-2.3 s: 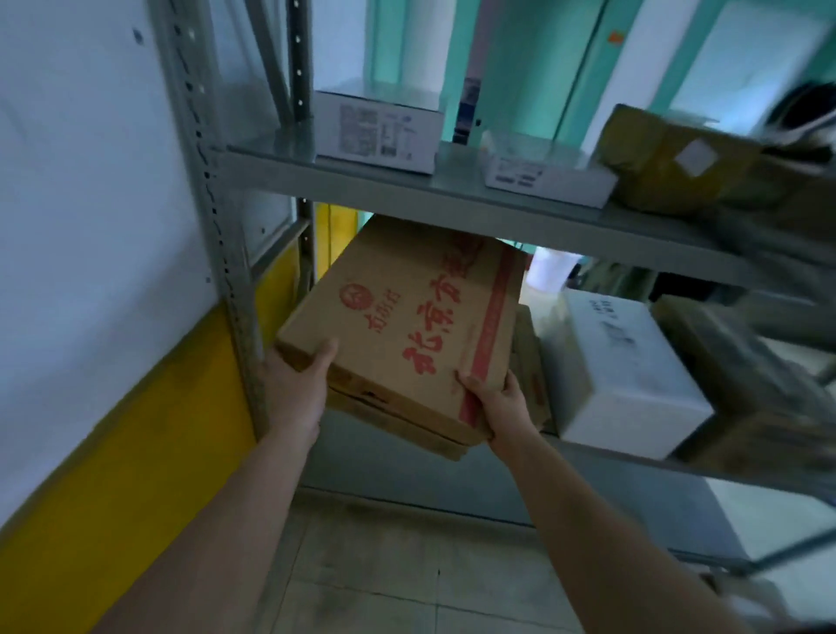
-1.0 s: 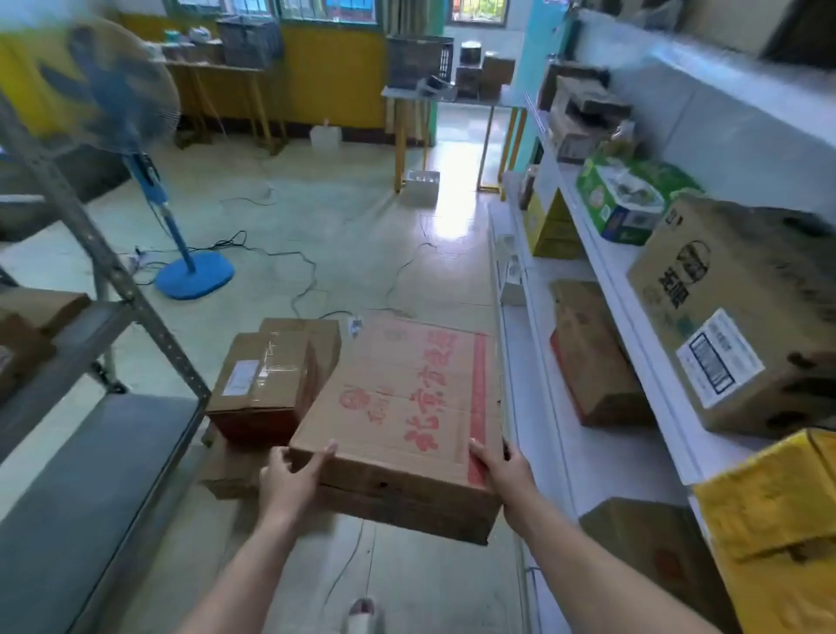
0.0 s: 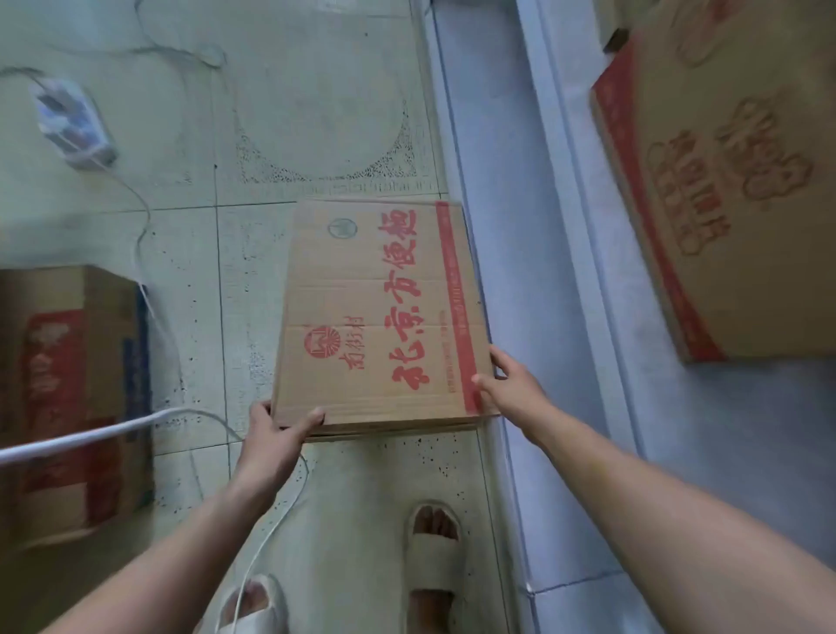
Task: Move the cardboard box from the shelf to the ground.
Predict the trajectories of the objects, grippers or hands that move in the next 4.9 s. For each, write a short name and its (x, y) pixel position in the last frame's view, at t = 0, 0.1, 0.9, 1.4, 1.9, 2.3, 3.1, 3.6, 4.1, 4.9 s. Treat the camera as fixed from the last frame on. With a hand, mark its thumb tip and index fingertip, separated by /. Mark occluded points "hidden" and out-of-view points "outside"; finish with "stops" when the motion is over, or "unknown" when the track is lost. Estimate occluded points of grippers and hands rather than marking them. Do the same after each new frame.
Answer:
cardboard noodle box with red lettering: (379, 316) (385, 318) (386, 293) stops
left hand: (323, 411)/(286, 405) (340, 420)/(307, 416) unknown

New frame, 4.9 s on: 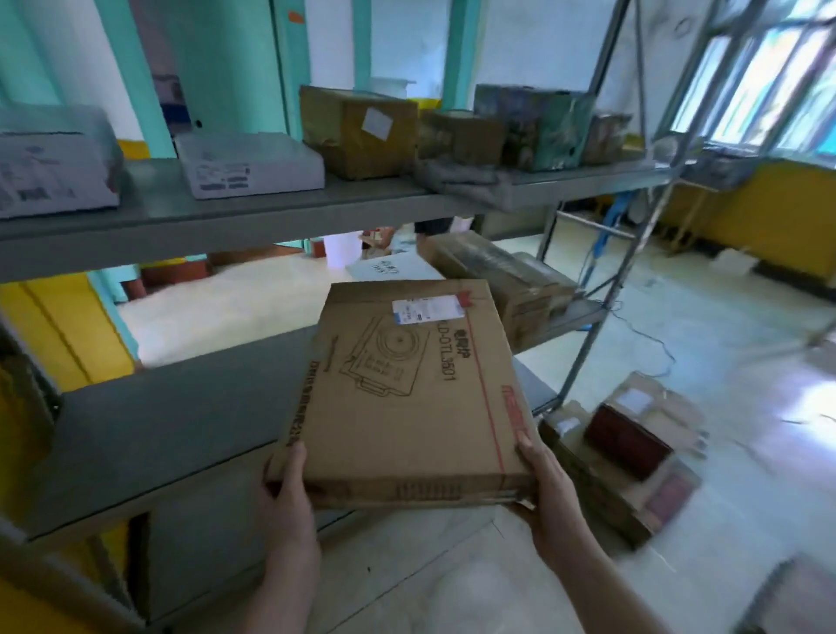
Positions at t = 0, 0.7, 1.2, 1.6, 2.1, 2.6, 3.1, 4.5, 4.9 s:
flat cardboard box with cooker drawing: (402, 390) outside outside outside outside outside outside hidden hidden
left hand: (300, 440)/(279, 445) (745, 477)/(726, 485) outside outside outside (827, 591)/(820, 589) (835, 626)/(823, 625) (779, 378)/(790, 371) (658, 398)/(669, 386)
right hand: (519, 439)/(511, 428) outside outside outside outside outside outside outside (714, 377)/(708, 373)

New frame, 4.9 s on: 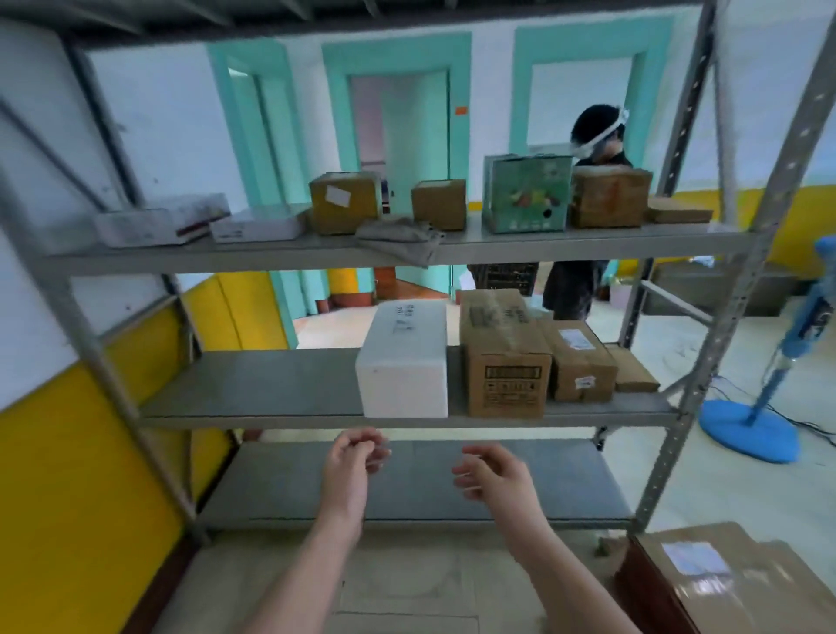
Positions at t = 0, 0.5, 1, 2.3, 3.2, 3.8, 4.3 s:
white foam box: (405, 357) (405, 357) (405, 357) (373, 364) outside outside outside
left hand: (369, 448)/(381, 440) (321, 385)/(330, 382) (329, 365)/(331, 364) (305, 377)/(313, 387) outside outside outside
right hand: (472, 464)/(463, 455) (405, 393)/(402, 386) (412, 363)/(417, 361) (357, 397)/(383, 391) outside outside outside

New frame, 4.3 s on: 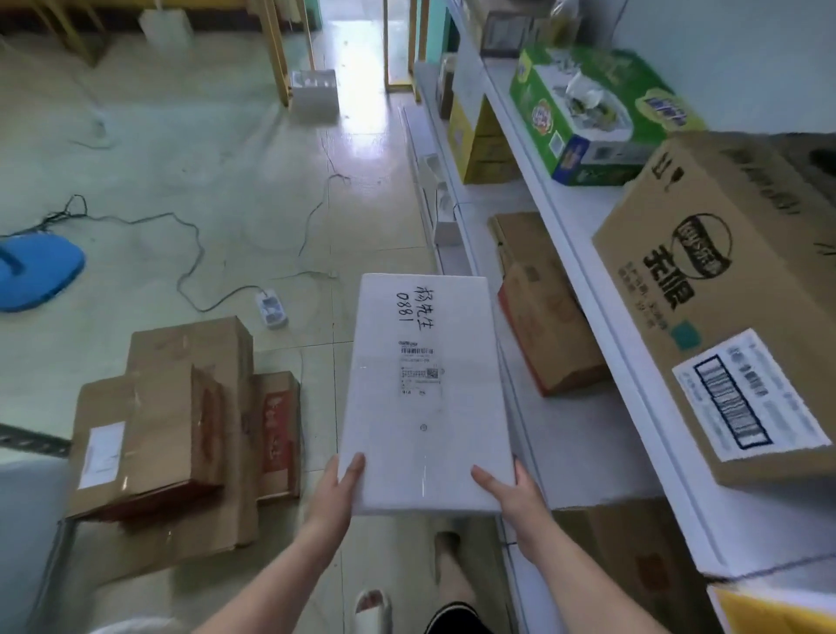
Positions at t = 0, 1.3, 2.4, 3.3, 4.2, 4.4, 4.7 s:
white foam box: (426, 392) (444, 347) hidden hidden hidden hidden (401, 351)
left hand: (365, 451)/(363, 456) (424, 378)/(413, 371) unknown
right hand: (471, 476)/(485, 456) (481, 377)/(492, 372) outside outside outside unknown

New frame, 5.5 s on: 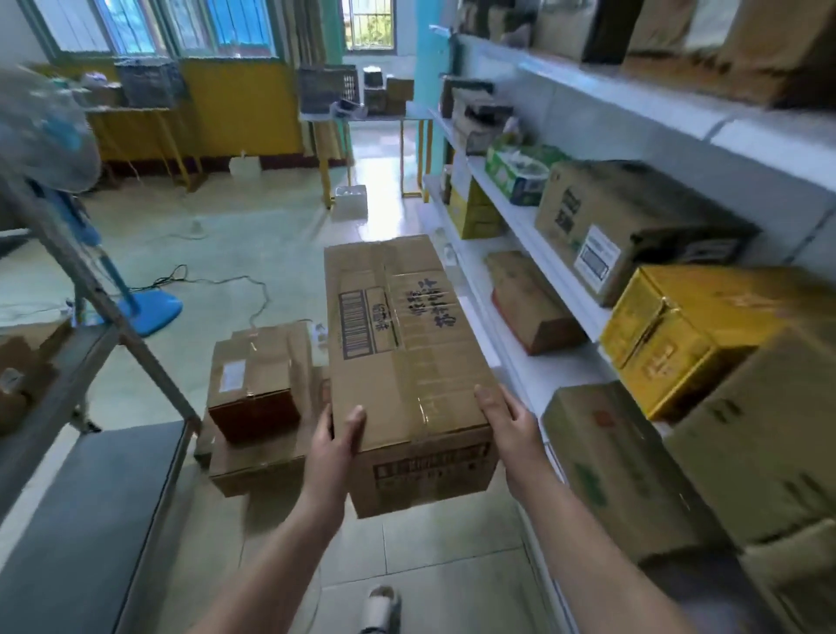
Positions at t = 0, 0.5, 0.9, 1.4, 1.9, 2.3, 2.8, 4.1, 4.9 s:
taped cardboard box with barcode and black lettering: (405, 366) (495, 341) (472, 299) (463, 280) (463, 300) stops
small cardboard parcel with white shipping label: (18, 379) (18, 379) (18, 379) (18, 379) (18, 379) (18, 379) (18, 379) (18, 379) outside
left hand: (360, 406)/(353, 397) (467, 352)/(462, 351) (444, 287)/(446, 290) (449, 277)/(442, 279) (454, 308)/(442, 307) (433, 282)/(429, 284) (291, 305)/(293, 299) outside outside
right hand: (474, 382)/(479, 382) (556, 340)/(566, 348) (515, 276)/(520, 299) (499, 286)/(501, 285) (501, 312)/(502, 310) (472, 276)/(468, 277) (326, 270)/(322, 273) outside outside

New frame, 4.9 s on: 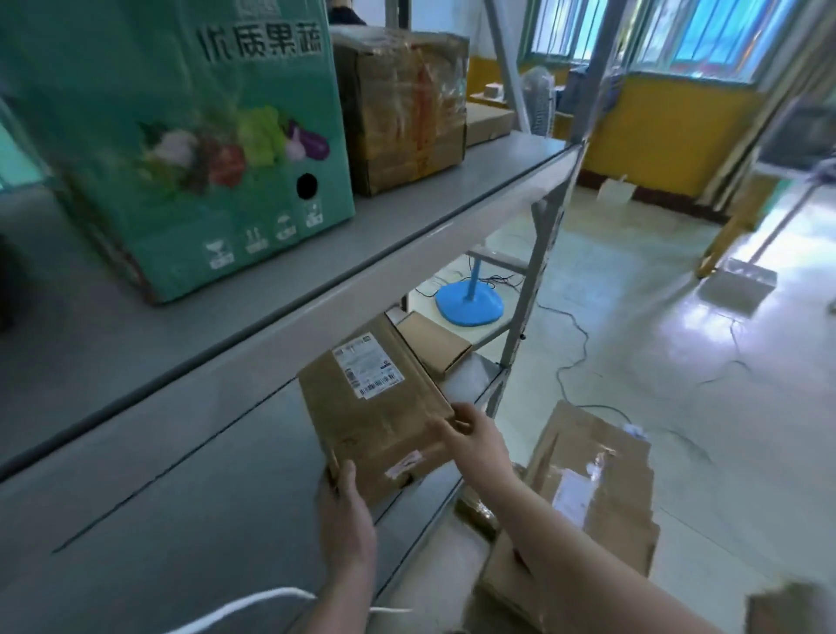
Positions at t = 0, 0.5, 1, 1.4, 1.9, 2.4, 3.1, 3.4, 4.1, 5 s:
small cardboard parcel with white shipping label: (376, 403) (322, 490) (822, 614) outside outside outside outside outside hidden hidden
left hand: (348, 453)/(347, 454) outside/(243, 587) outside outside outside outside outside outside outside (432, 599)/(446, 592)
right hand: (430, 414)/(437, 409) (394, 583)/(411, 550) outside unknown

